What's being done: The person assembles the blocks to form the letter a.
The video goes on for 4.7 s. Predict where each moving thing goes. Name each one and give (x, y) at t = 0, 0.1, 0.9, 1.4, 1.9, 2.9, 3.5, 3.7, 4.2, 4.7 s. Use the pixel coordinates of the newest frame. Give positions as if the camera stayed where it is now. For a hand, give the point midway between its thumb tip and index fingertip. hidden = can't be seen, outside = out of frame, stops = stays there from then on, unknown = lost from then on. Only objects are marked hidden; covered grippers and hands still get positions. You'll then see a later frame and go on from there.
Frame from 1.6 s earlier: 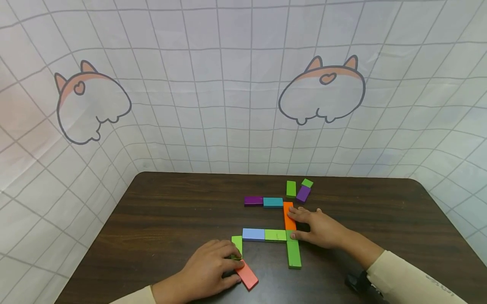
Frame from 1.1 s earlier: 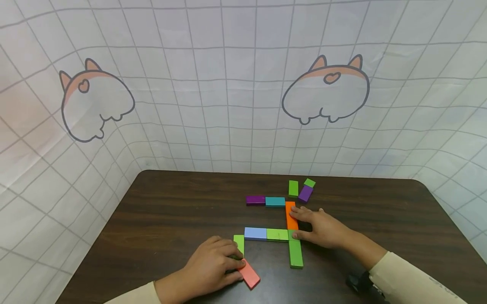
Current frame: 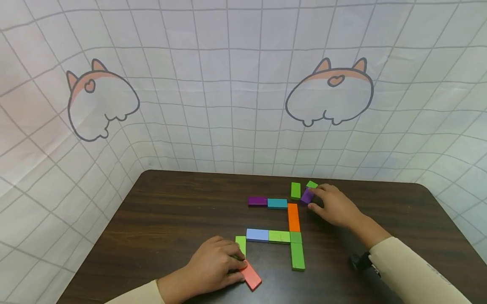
purple rectangular block: (307, 196) (307, 196) (309, 201) (312, 205) (317, 209) (294, 249) (283, 270) (281, 273) (278, 282) (277, 283)
right hand: (305, 196) (305, 195) (309, 198) (311, 202) (314, 210) (293, 248) (283, 264) (281, 269) (277, 277) (276, 277)

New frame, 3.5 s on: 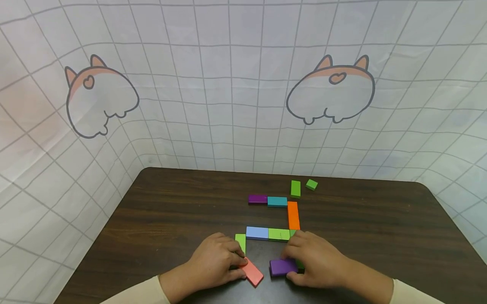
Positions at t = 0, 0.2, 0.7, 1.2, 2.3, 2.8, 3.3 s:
purple rectangular block: (283, 268) (281, 271) (278, 280) stops
right hand: (283, 262) (281, 267) (277, 275) (276, 275) (305, 204) (309, 187) (308, 187)

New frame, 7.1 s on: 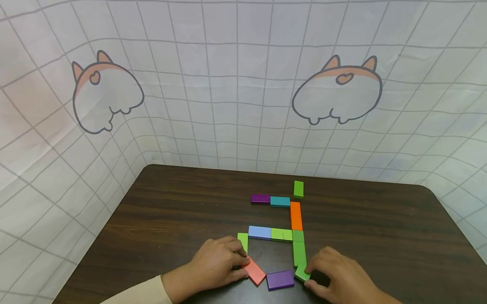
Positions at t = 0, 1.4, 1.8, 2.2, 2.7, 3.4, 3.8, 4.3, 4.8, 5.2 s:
green rectangular block: (298, 189) (298, 189) (298, 189) (298, 189) (298, 189) (301, 190) (305, 191) (312, 192) (316, 196) (318, 200)
right hand: (302, 276) (300, 278) (306, 242) (307, 207) (301, 194) (297, 193) (302, 194) (311, 192) (316, 196) (317, 200)

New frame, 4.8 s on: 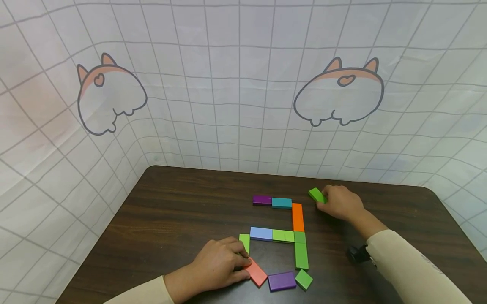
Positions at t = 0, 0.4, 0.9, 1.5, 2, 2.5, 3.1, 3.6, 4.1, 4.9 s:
green rectangular block: (318, 197) (320, 201) (323, 213) (326, 229) (326, 240) (326, 253) (326, 266) (326, 278) (326, 289) hidden
right hand: (318, 197) (319, 201) (322, 215) (325, 230) (326, 242) (325, 255) (324, 270) (324, 282) (323, 291) unknown

